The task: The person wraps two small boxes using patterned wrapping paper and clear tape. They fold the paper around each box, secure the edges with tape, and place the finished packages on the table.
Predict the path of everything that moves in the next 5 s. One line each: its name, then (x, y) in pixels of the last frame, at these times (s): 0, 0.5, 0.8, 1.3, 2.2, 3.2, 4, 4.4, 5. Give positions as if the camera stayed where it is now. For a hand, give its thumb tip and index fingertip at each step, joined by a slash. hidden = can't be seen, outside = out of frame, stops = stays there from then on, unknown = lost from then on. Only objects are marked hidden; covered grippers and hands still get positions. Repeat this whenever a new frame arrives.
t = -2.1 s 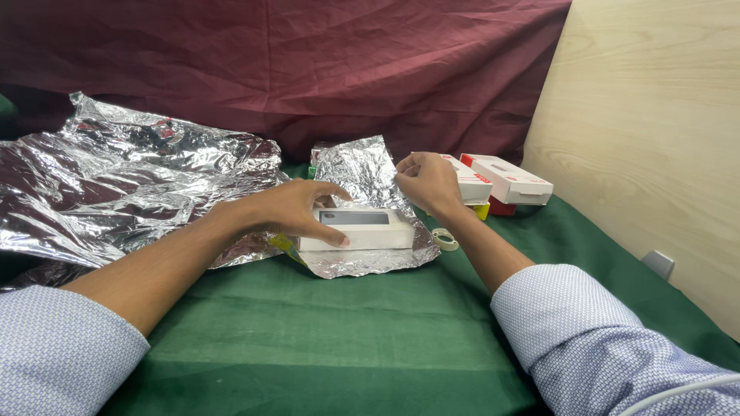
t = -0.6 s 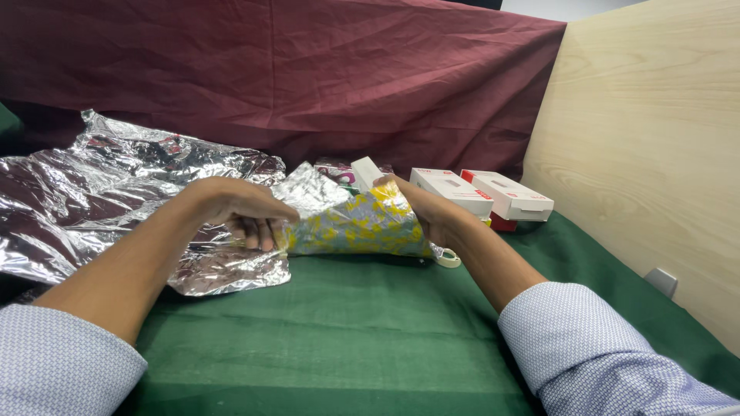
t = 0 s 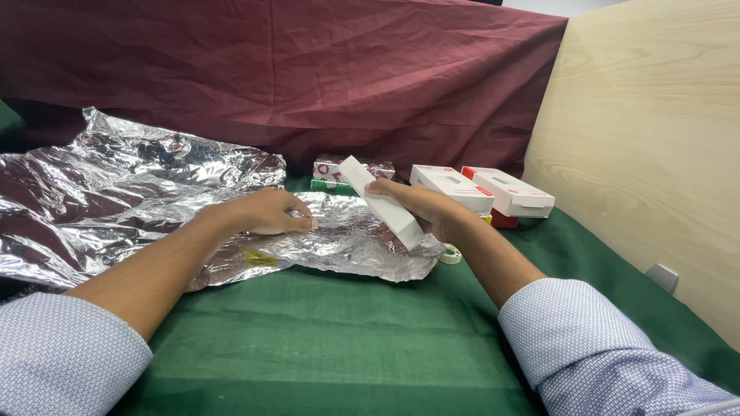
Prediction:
small white product box: (382, 203) (363, 219) (372, 211) (366, 243) (360, 238) (350, 244) (346, 259) (332, 259) (393, 250)
yellow patterned foil wrapping paper: (345, 239) (342, 236) (347, 243) (354, 269) (353, 268) (344, 272) (336, 288) (330, 285) (339, 251)
left hand: (312, 229)/(307, 222) (307, 209)/(299, 223) (300, 216)/(292, 215) (283, 198)/(256, 207) (285, 205)/(281, 178) (294, 195)/(283, 181) (332, 239)/(336, 225) (333, 247)/(337, 230) (336, 208)/(340, 222)
right hand: (370, 189)/(381, 212) (358, 218)/(374, 224) (367, 208)/(380, 214) (368, 247)/(366, 237) (363, 253)/(366, 221) (361, 260)/(351, 230) (353, 258)/(361, 237) (375, 307)/(369, 289) (355, 236)/(358, 237)

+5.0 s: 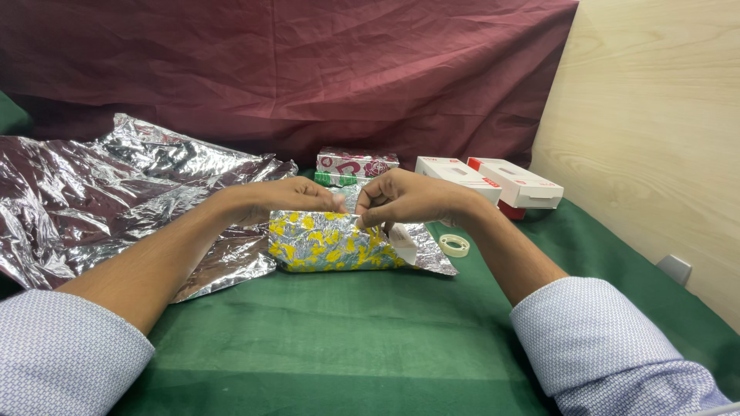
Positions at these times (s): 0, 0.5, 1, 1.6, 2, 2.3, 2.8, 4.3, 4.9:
small white product box: (399, 240) (399, 243) (357, 242) (355, 245) stops
left hand: (341, 199)/(346, 214) (334, 241)/(341, 222) (323, 232)/(325, 218) (291, 241)/(316, 225) (306, 218)/(320, 207) (289, 214)/(280, 218) (316, 198)/(301, 202) (321, 241)/(322, 232) (317, 238)/(326, 236)
right hand: (360, 227)/(363, 228) (365, 221)/(364, 220) (364, 238)/(359, 220) (359, 241)/(352, 227) (371, 244)/(367, 230) (369, 246)/(363, 232) (366, 245)/(361, 231) (378, 232)/(370, 231) (352, 237)/(352, 236)

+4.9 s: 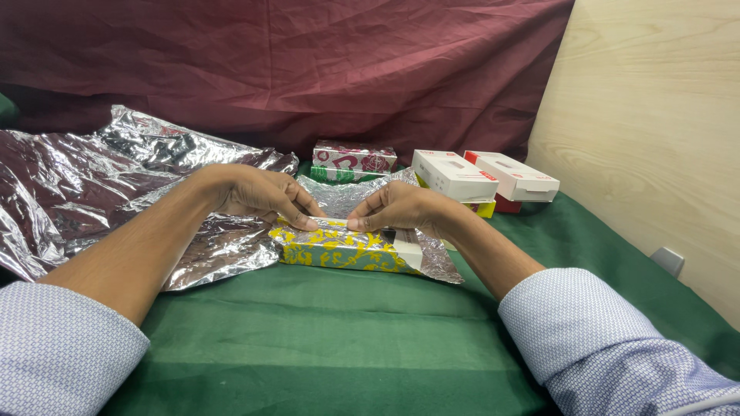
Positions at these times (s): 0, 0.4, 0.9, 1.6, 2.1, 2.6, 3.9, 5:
large crinkled silver foil sheet: (127, 194) (127, 194) (127, 194) (127, 194) (115, 185) (123, 189) stops
left hand: (314, 230)/(323, 229) (309, 234)/(323, 229) (304, 241)/(321, 233) (273, 234)/(295, 224) (276, 229)/(259, 224) (327, 205)/(322, 200) (308, 248)/(321, 233) (326, 233)/(327, 228)
right hand: (349, 229)/(349, 229) (353, 230)/(349, 230) (351, 219)/(352, 233) (348, 241)/(345, 237) (349, 240)/(348, 237) (347, 241)/(347, 236) (367, 232)/(351, 231) (353, 241)/(347, 239)

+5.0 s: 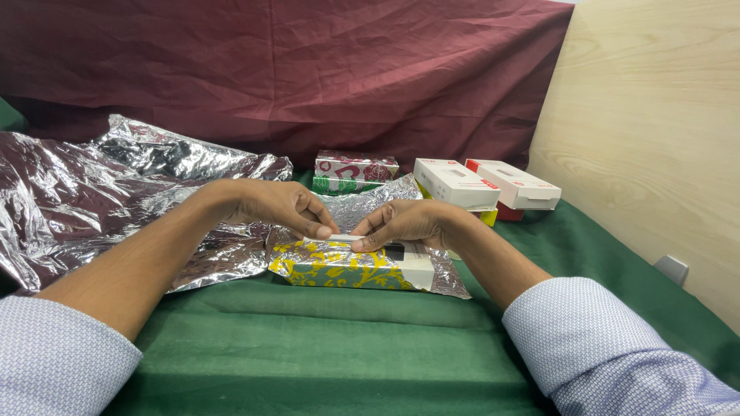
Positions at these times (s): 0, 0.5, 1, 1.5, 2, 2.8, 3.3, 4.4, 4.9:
roll of clear tape: (456, 251) (456, 251) (456, 251) hidden hidden (449, 246) (410, 196) (360, 226) (358, 225)
left hand: (327, 242)/(328, 237) (334, 250)/(331, 249) (335, 246)/(333, 242) (333, 242)/(329, 244) (340, 248)/(333, 245) (338, 245)/(334, 242) (339, 249)/(332, 231) (335, 249)/(350, 228) (337, 250)/(348, 235)
right hand: (353, 250)/(348, 248) (354, 245)/(347, 244) (363, 251)/(352, 245) (362, 245)/(352, 243) (363, 244)/(351, 244) (456, 260)/(453, 244) (417, 212)/(404, 189) (364, 210)/(364, 214) (361, 200)/(362, 204)

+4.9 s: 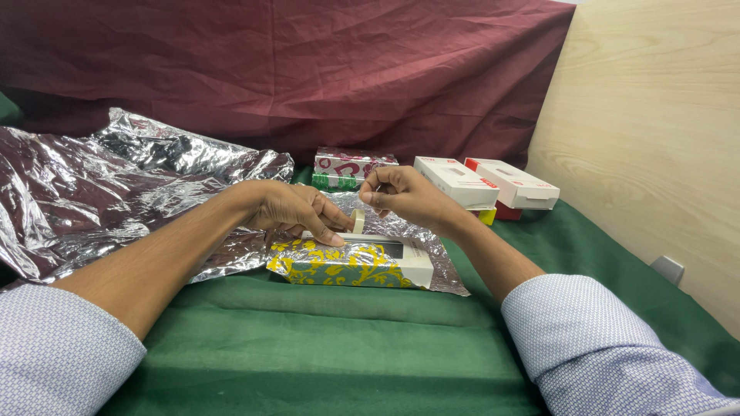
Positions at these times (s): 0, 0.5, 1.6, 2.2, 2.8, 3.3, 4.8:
roll of clear tape: (358, 221) (360, 222) (369, 206) (345, 224) (344, 226) (347, 226) (351, 226)
right hand: (361, 196)/(362, 200) (373, 220)/(375, 222) (377, 202)/(368, 193) (350, 218)/(337, 208) (350, 236)/(338, 228) (347, 244)/(341, 228) (356, 218)/(347, 211)

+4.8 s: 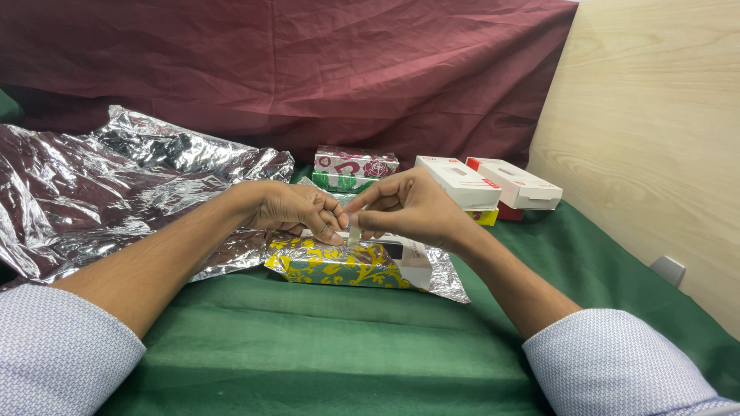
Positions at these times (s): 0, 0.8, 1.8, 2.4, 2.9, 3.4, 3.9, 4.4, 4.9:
roll of clear tape: (354, 228) (352, 222) hidden hidden (355, 217) (355, 218) (353, 220) (354, 220) (354, 213)
left hand: (339, 244)/(343, 230) (337, 244)/(344, 229) (337, 242)/(346, 233) (335, 244)/(346, 232) (334, 245)/(344, 227) (340, 243)/(348, 223) (345, 253)/(350, 240) (346, 230)/(348, 231) (349, 214)/(361, 204)
right hand: (358, 219)/(349, 211) (351, 252)/(342, 240) (354, 243)/(349, 233) (354, 233)/(347, 223) (355, 240)/(352, 174) (356, 245)/(362, 214) (355, 250)/(365, 220) (353, 247)/(364, 223) (352, 245)/(358, 237)

